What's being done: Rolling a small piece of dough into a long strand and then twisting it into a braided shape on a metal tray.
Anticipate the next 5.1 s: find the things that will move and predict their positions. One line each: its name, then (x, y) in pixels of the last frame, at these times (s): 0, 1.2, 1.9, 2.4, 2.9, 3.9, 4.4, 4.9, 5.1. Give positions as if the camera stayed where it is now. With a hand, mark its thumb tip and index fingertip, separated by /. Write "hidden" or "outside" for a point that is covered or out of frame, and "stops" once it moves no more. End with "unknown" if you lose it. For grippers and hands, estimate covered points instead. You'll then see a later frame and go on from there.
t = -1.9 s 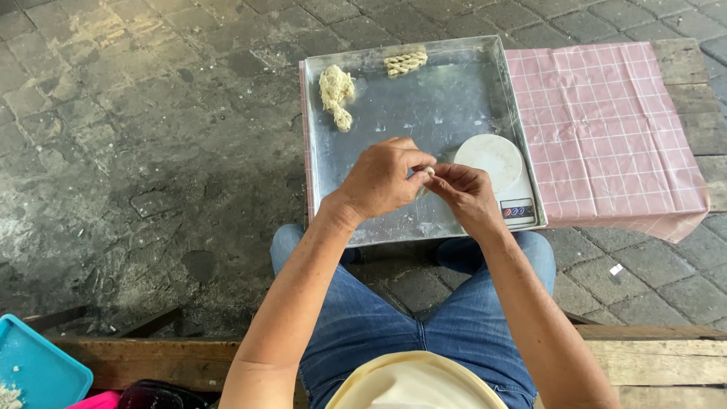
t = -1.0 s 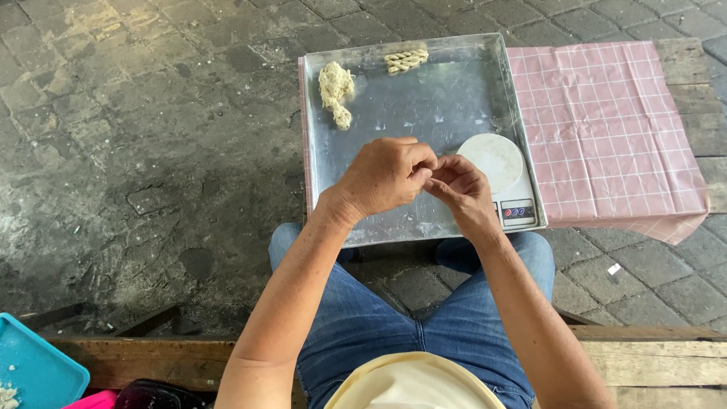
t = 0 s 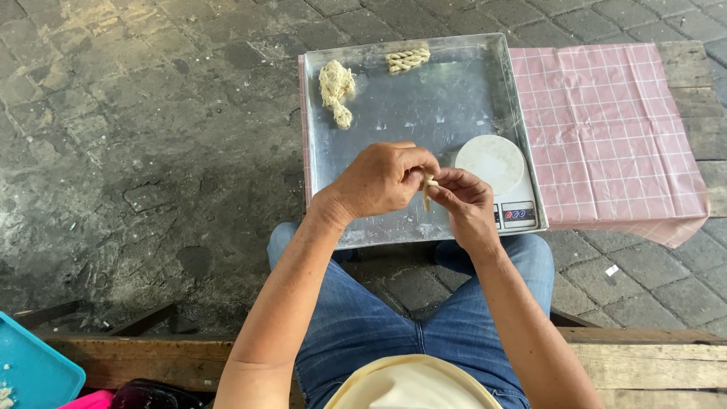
twisted dough strand: (427, 187) (421, 191) (418, 189) (418, 187) (414, 193) (422, 195) (418, 202) (427, 194) (426, 194)
left hand: (423, 173)/(429, 177) (419, 182)/(424, 189) (418, 181)/(413, 187) (408, 184)/(417, 190) (407, 188)/(415, 199) (416, 186)/(421, 186) (410, 180)/(412, 181) (408, 180)/(403, 187) (407, 181)/(402, 186)
right hand: (427, 186)/(432, 175) (412, 199)/(416, 196) (418, 190)/(420, 187) (414, 197)/(416, 187) (416, 203)/(417, 194) (429, 200)/(420, 189) (427, 206)/(419, 190) (434, 216)/(432, 187) (434, 209)/(426, 190)

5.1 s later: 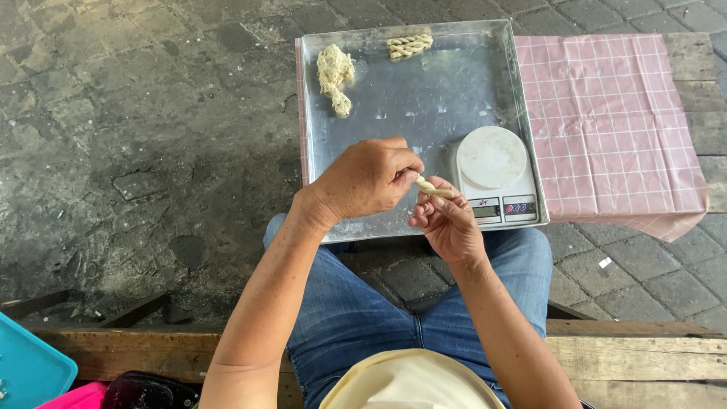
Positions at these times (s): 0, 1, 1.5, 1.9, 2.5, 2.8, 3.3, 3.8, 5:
twisted dough strand: (429, 187) (409, 206) (411, 204) (406, 206) (405, 211) (407, 211) (407, 210) (405, 209) (412, 205)
left hand: (412, 175)/(406, 180) (412, 210)/(409, 203) (410, 207)/(406, 200) (403, 205)/(401, 199) (401, 214)/(402, 205) (404, 207)/(405, 199) (396, 219)/(396, 200) (384, 214)/(383, 203) (386, 208)/(387, 198)
right hand: (437, 202)/(429, 183) (416, 200)/(412, 201) (418, 209)/(419, 205) (407, 212)/(406, 206) (416, 207)/(414, 205) (406, 221)/(408, 207) (419, 212)/(418, 209) (431, 213)/(430, 208) (440, 207)/(435, 204)

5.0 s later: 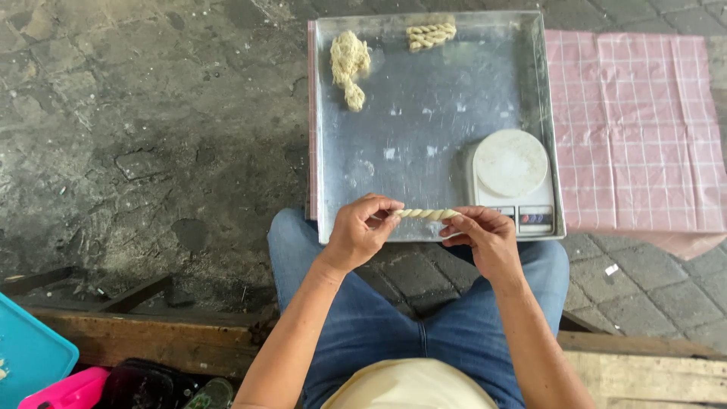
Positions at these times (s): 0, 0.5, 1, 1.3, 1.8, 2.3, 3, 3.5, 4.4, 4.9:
twisted dough strand: (427, 214) (426, 125) (435, 50) stops
small dough ball: (354, 97) (354, 97) (354, 97) (354, 97) (354, 97) (354, 97) (354, 97) (354, 95) (387, 154) (413, 234)
left hand: (400, 218)/(401, 207) (405, 123)/(406, 120) (418, 43)/(415, 41) (415, 43)/(415, 38) (417, 44)/(416, 41) (413, 39)/(413, 33) (338, 94)/(339, 90) (346, 95)/(344, 89) (383, 153)/(384, 166) (409, 236)/(417, 227)
right hand: (456, 218)/(451, 214) (449, 118)/(449, 116) (459, 42)/(457, 37) (460, 47)/(456, 36) (454, 41)/(455, 39) (450, 46)/(466, 31) (406, 220)/(412, 212) (394, 233)/(407, 233) (411, 216)/(418, 190) (409, 242)/(406, 228)

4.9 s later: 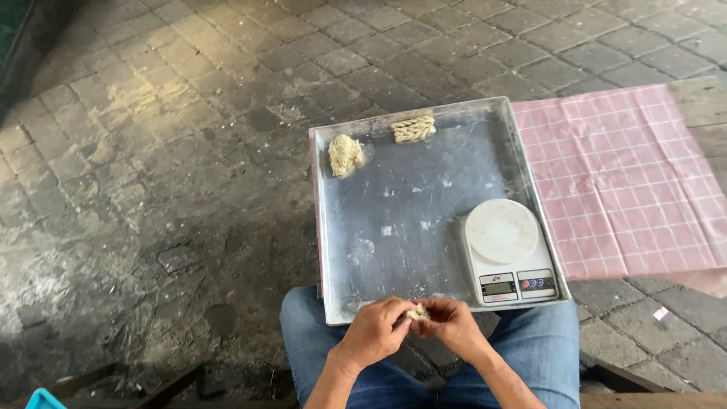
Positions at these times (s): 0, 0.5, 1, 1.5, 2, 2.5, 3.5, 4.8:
small dough ball: (417, 314) (412, 320) (414, 324) (371, 267) (389, 284) (403, 291) (377, 279) (410, 302)
small torn dough scrap: hidden hidden hidden (453, 324) (430, 297) (420, 298) (398, 300) hidden
left hand: (408, 320)/(416, 310) (411, 330)/(417, 312) (419, 329)/(417, 323) (368, 270)/(375, 256) (388, 298)/(388, 271) (408, 302)/(399, 279) (370, 279)/(376, 266) (415, 303)/(417, 288)
right hand: (412, 324)/(408, 309) (415, 322)/(407, 321) (425, 322)/(422, 326) (461, 325)/(451, 309) (436, 299)/(431, 289) (413, 303)/(412, 289) (400, 302)/(395, 285) (416, 312)/(414, 298)

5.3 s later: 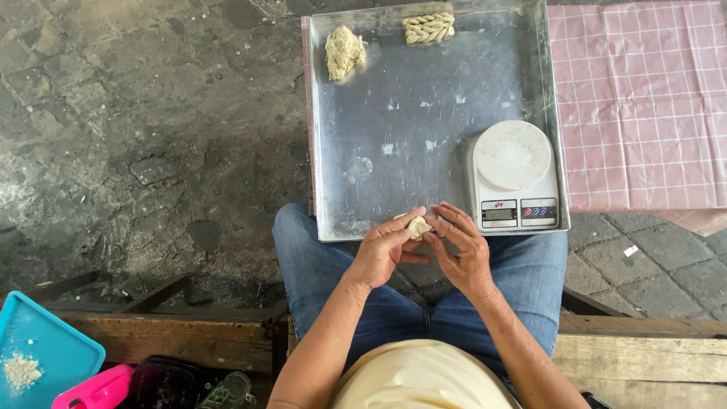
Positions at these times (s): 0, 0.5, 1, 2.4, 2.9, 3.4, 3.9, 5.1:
small dough ball: (418, 227) (417, 232) (416, 234) (411, 231) (431, 230) (429, 238) (429, 243) (427, 244)
left hand: (410, 233)/(423, 208) (411, 235)/(421, 217) (413, 234)/(421, 217) (410, 229)/(414, 209) (422, 241)/(429, 211) (424, 244)/(426, 212) (436, 252)/(437, 234) (430, 251)/(429, 238)
right hand: (426, 233)/(426, 218) (424, 237)/(422, 225) (421, 238)/(419, 225) (419, 243)/(437, 212) (422, 236)/(428, 222) (437, 239)/(425, 228) (435, 240)/(426, 234) (430, 240)/(420, 233)

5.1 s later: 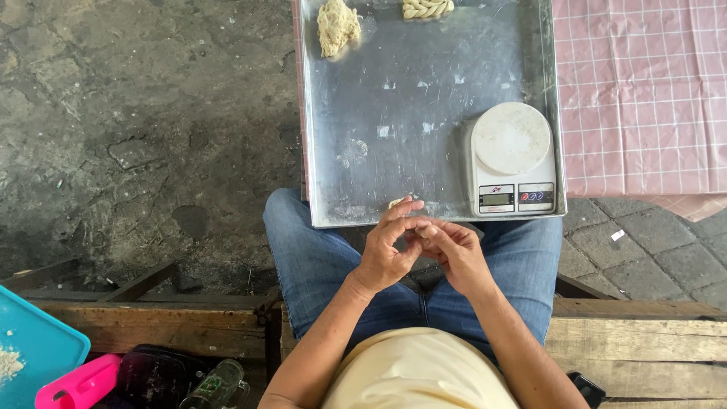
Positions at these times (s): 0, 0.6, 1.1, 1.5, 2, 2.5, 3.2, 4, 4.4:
small dough ball: (425, 229) (429, 228) (426, 231) (426, 230) (419, 228) (414, 225) (416, 231) (477, 188) (506, 156)
left hand: (428, 237)/(428, 223) (430, 241)/(425, 216) (427, 238)/(425, 221) (434, 242)/(429, 212) (421, 235)/(427, 211) (423, 232)/(423, 205) (427, 230)/(433, 213) (404, 219)/(409, 195) (408, 220)/(412, 199)
right hand: (428, 225)/(418, 218) (429, 226)/(423, 211) (442, 225)/(418, 212) (430, 231)/(430, 224) (424, 236)/(426, 219) (416, 236)/(423, 222) (415, 238)/(428, 219) (475, 198)/(490, 172) (534, 162)/(538, 140)

